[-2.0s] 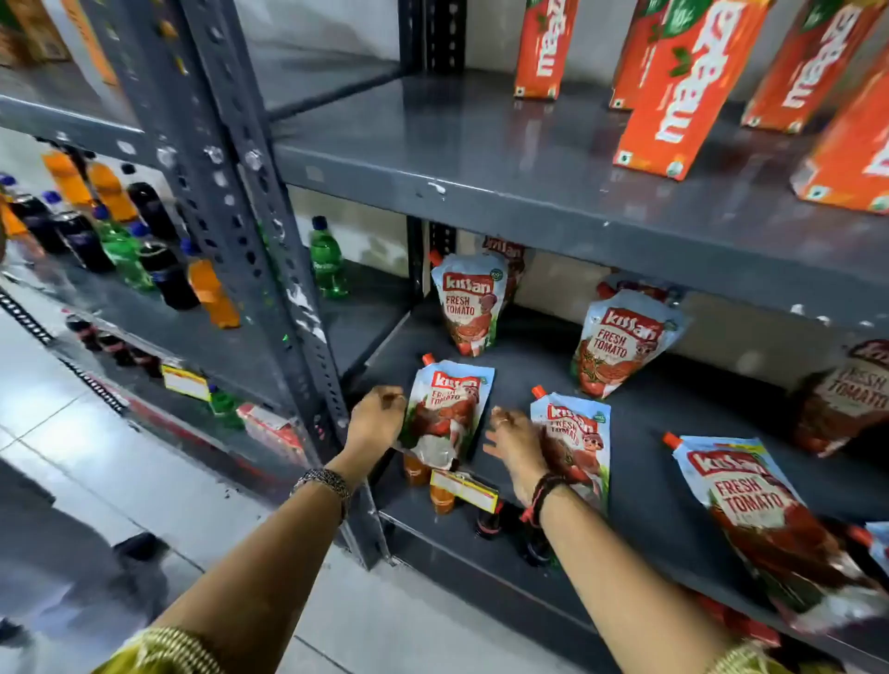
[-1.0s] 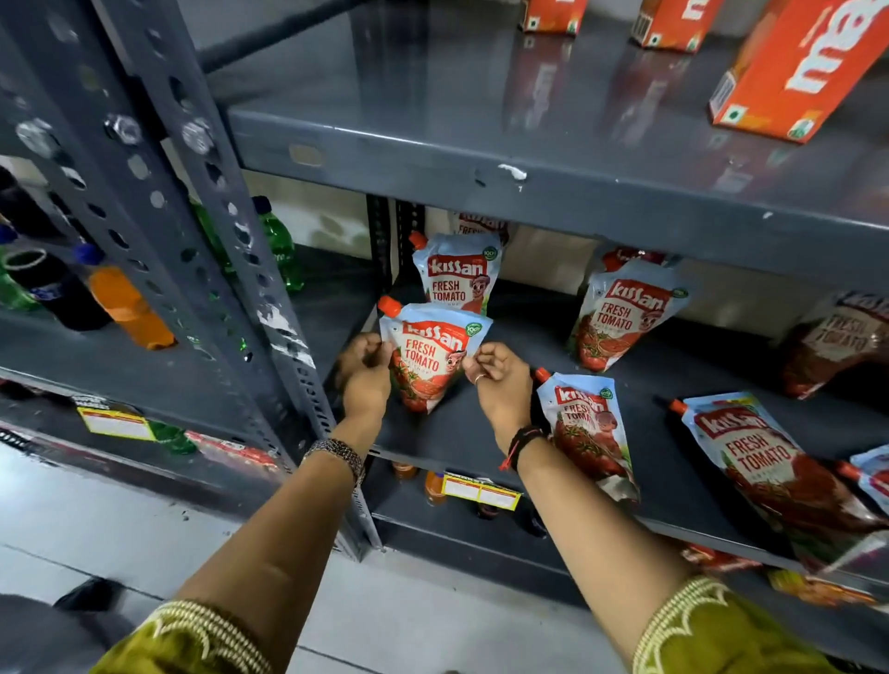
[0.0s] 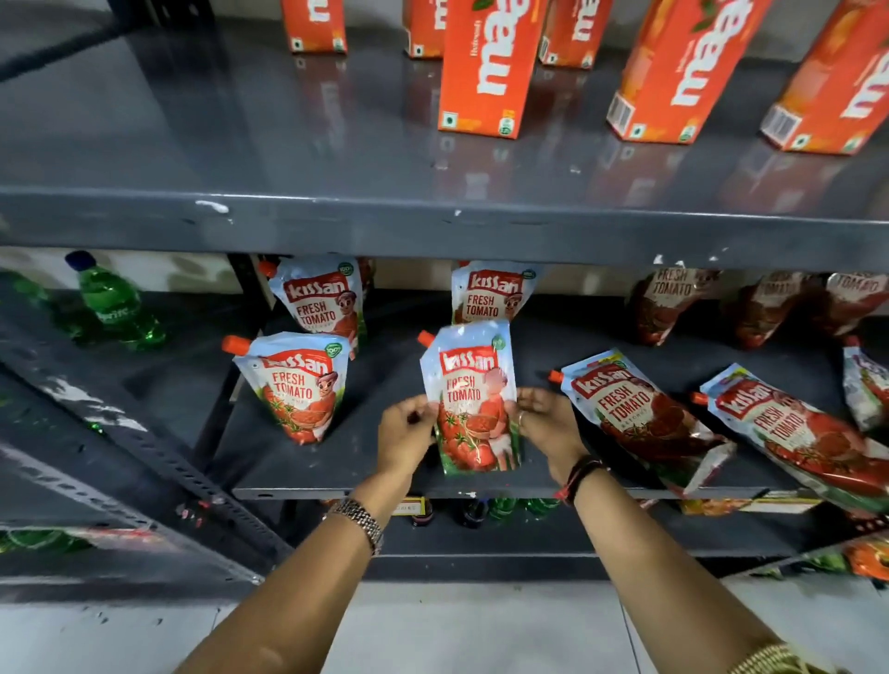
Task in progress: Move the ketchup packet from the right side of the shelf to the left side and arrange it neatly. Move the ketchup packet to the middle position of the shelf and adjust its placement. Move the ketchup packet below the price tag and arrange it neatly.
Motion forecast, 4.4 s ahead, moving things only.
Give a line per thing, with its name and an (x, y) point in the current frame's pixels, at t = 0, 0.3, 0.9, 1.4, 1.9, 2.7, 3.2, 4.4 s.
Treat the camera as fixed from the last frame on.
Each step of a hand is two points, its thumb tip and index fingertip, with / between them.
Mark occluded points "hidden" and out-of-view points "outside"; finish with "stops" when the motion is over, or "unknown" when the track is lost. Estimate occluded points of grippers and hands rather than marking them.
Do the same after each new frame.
small Kissan ketchup pouch: (472, 399) (449, 372) (418, 398) stops
large Kissan ketchup pouch: (640, 420) (640, 420) (640, 420) (649, 421) (686, 345) (655, 376) stops
large Kissan ketchup pouch: (795, 436) (795, 436) (795, 436) (795, 436) (795, 436) (785, 438) (817, 401) (823, 380)
left hand: (435, 405)/(444, 407) (406, 380)/(411, 370) (414, 452)/(414, 435) (619, 426)/(614, 432) (629, 357)/(639, 336) (706, 452)/(700, 445) (784, 397)/(780, 397) outside/(883, 403)
right hand: (506, 408)/(502, 403) (489, 376)/(496, 381) (630, 387)/(620, 378) (658, 396)/(652, 405) (708, 343)/(718, 337) (825, 407)/(810, 406) (853, 387)/(843, 382) outside

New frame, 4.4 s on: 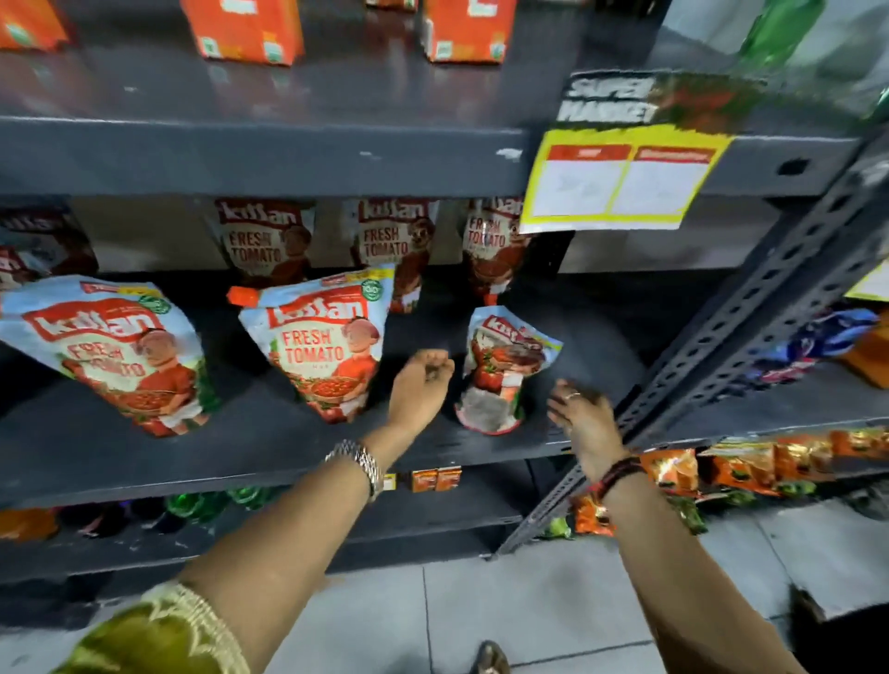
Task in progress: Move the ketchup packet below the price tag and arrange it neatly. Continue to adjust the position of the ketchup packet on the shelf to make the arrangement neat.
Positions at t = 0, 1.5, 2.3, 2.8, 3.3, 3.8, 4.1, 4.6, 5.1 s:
large Kissan ketchup pouch: (121, 354) (121, 354) (121, 354) (121, 354) (121, 354) (121, 354) (121, 354) (117, 358) (229, 324)
large Kissan ketchup pouch: (325, 345) (325, 345) (325, 345) (325, 345) (350, 337) (398, 320) (409, 327) stops
large Kissan ketchup pouch: (501, 368) (469, 330) (511, 315) (525, 321) stops
left hand: (449, 366)/(454, 365) (429, 340)/(419, 337) (478, 337)/(476, 329) (283, 401)/(276, 392) (286, 338)/(316, 332) (319, 329)/(345, 327) (200, 427)/(213, 419) (15, 357)/(99, 354) (139, 319)/(204, 322)
right hand: (558, 391)/(553, 382) (509, 326)/(508, 323) (553, 339)/(541, 324) (423, 377)/(419, 353) (400, 370)/(379, 337) (446, 362)/(438, 324) (399, 406)/(392, 392) (168, 412)/(174, 349) (278, 375)/(287, 320)

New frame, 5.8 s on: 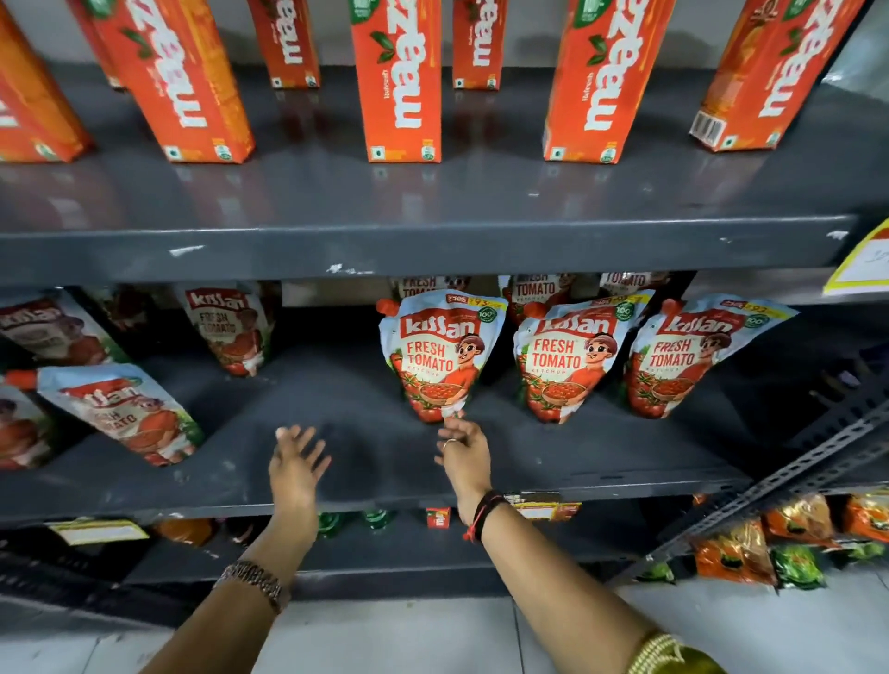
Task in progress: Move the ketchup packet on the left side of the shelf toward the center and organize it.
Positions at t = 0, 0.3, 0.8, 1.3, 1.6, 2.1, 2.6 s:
small Kissan ketchup pouch: (19, 428) (19, 428) (19, 428) (19, 428) (19, 428) (19, 428) (52, 395)
small Kissan ketchup pouch: (125, 411) (125, 411) (162, 406) (210, 377) (196, 384) stops
left hand: (282, 430)/(300, 428) (57, 488)/(90, 483) (59, 407)/(126, 394) (133, 375)/(189, 367) (122, 396)/(176, 392) outside outside/(4, 399)
right hand: (449, 449)/(443, 426) (272, 450)/(267, 429) (141, 435)/(155, 395) (217, 410)/(242, 367) (236, 434)/(259, 397) (67, 474)/(82, 437) (8, 448)/(44, 401)

